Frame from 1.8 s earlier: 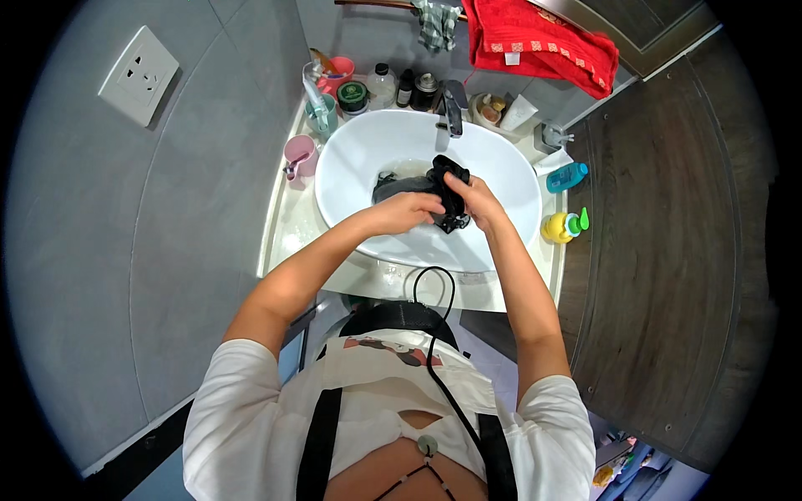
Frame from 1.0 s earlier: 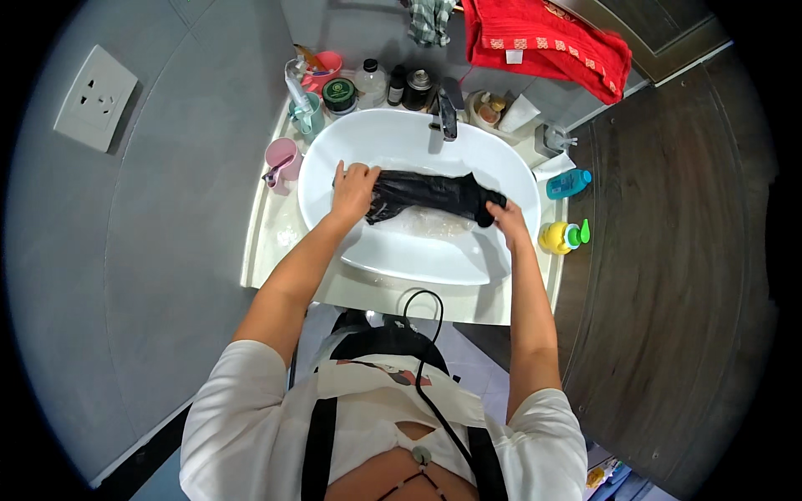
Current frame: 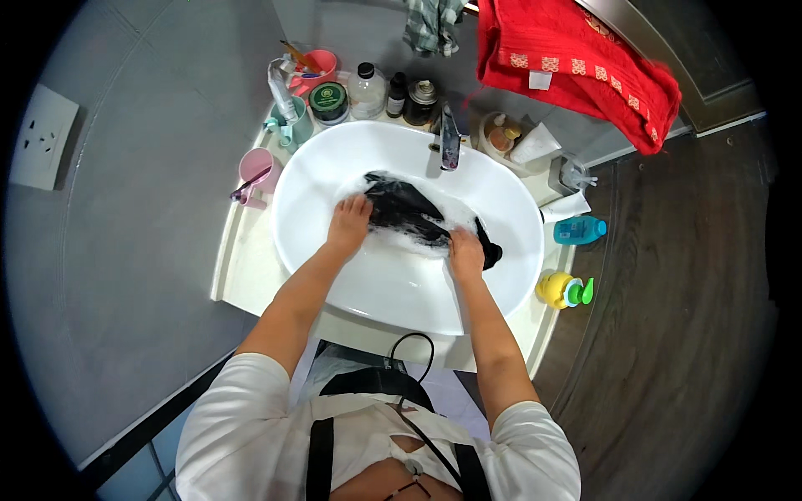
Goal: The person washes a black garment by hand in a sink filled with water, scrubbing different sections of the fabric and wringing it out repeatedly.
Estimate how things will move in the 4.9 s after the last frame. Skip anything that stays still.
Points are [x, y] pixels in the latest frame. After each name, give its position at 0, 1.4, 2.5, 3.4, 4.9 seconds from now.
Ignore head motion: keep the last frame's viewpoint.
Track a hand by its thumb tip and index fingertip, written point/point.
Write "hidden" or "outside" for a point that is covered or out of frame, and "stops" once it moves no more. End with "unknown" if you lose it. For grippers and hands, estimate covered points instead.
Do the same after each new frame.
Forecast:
black garment: [414, 215] [387, 245] [407, 217] [367, 244] [396, 228]
left hand: [366, 223]/[371, 205] [370, 206]/[389, 209] [348, 213]/[357, 214] [369, 199]/[385, 205] [348, 209]/[358, 210]
right hand: [450, 238]/[452, 230] [385, 266]/[388, 231] [431, 241]/[435, 224] [357, 267]/[357, 245] [407, 246]/[416, 235]

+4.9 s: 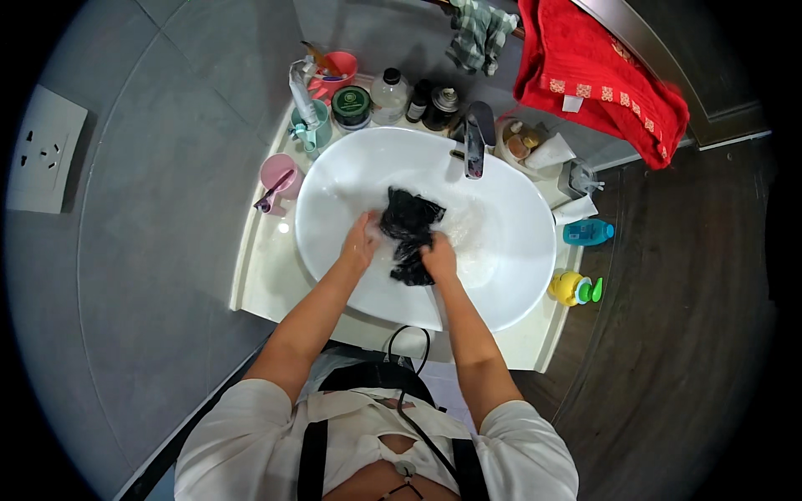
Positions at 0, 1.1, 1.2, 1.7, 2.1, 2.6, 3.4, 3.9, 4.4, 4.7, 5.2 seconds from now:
black garment: [412, 230] [411, 258] [414, 255] [426, 262] [418, 240] [430, 226] [422, 234] [392, 245] [415, 259] [428, 233] [414, 232]
left hand: [366, 214]/[375, 214] [404, 221]/[416, 231] [404, 230]/[413, 235] [400, 237]/[399, 239] [375, 201]/[373, 194] [378, 229]/[378, 225] [374, 226]/[379, 224] [389, 214]/[400, 225] [411, 234]/[418, 241] [368, 207]/[377, 208] [356, 219]/[367, 220]
right hand: [424, 248]/[432, 238] [425, 222]/[425, 225] [431, 230]/[432, 230] [432, 256]/[439, 242] [465, 268]/[461, 243] [443, 246]/[450, 223] [429, 259]/[434, 237] [386, 264]/[393, 253] [427, 236]/[431, 243] [456, 231]/[454, 232] [426, 239]/[438, 230]

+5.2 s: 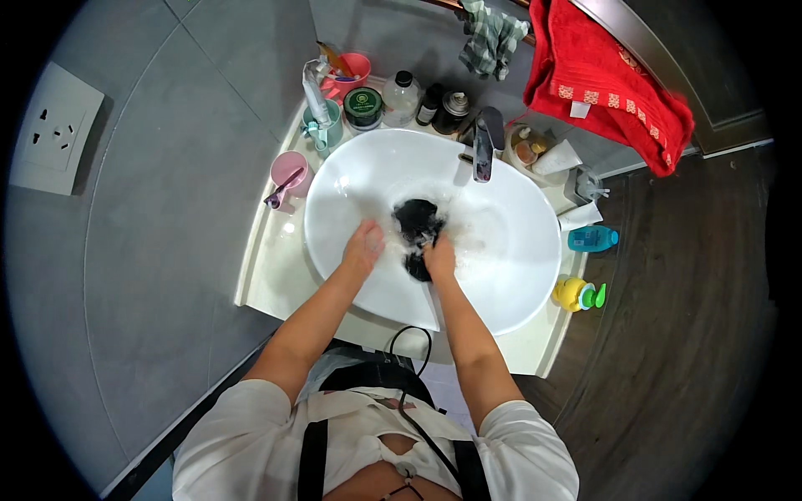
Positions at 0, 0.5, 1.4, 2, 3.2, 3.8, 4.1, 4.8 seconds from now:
black garment: [420, 234] [390, 244] [420, 242] [427, 228] [409, 240] [431, 249] [439, 228] [434, 242]
left hand: [363, 219]/[373, 221] [385, 205]/[399, 211] [405, 212]/[413, 222] [404, 246]/[414, 244] [391, 197]/[411, 205] [417, 212]/[422, 219] [381, 219]/[375, 208] [406, 227]/[399, 217]
right hand: [432, 241]/[444, 233] [384, 260]/[394, 235] [459, 214]/[460, 213] [452, 246]/[456, 232] [415, 250]/[414, 222] [448, 229]/[454, 234] [477, 267]/[478, 252] [453, 253]/[459, 233]

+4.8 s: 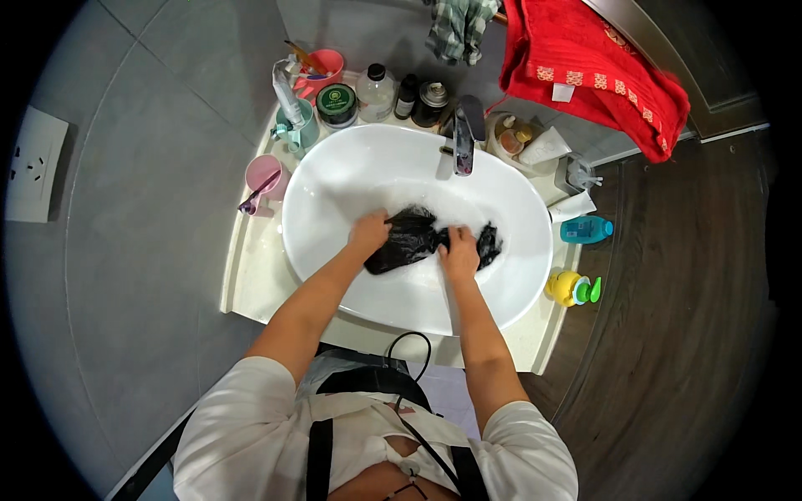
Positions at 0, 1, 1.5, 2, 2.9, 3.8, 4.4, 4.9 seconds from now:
black garment: [420, 239] [411, 238] [417, 232] [426, 228] [399, 237] [419, 238] [411, 223] [425, 231]
left hand: [390, 225]/[383, 215] [395, 222]/[396, 209] [368, 190]/[369, 192] [360, 215]/[365, 213] [395, 207]/[407, 214] [370, 232]/[374, 229] [349, 247]/[353, 244] [364, 237]/[369, 234]
right hand: [439, 249]/[445, 228] [413, 268]/[422, 249] [447, 242]/[449, 229] [428, 247]/[439, 235] [401, 225]/[408, 222] [442, 278]/[446, 254] [414, 250]/[420, 233] [428, 244]/[437, 237]

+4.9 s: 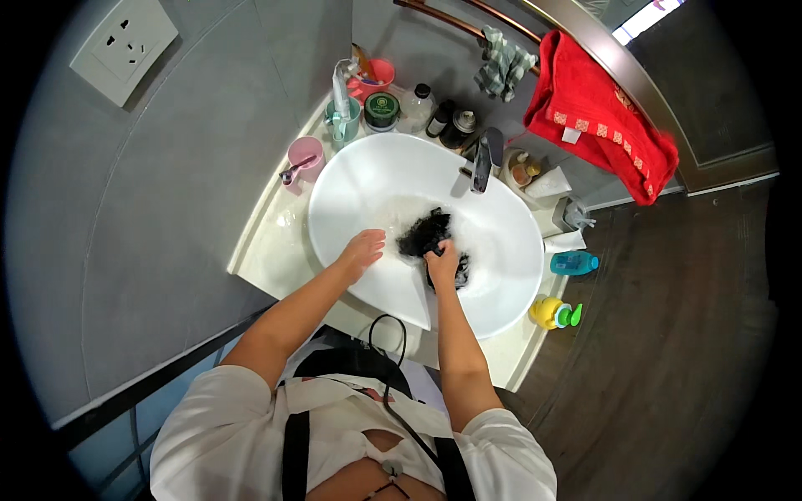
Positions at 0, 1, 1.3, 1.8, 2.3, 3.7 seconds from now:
black garment: [431, 240] [443, 221] [431, 227] [440, 236] [444, 231] [420, 241]
left hand: [377, 233]/[381, 232] [422, 181]/[437, 186] [437, 181]/[442, 183] [435, 201]/[446, 211] [426, 192]/[422, 183] [382, 251]/[387, 250]
right hand: [431, 252]/[441, 248] [461, 233]/[467, 209] [430, 227]/[441, 216] [448, 212]/[450, 215] [484, 235]/[484, 228] [434, 260]/[435, 239]

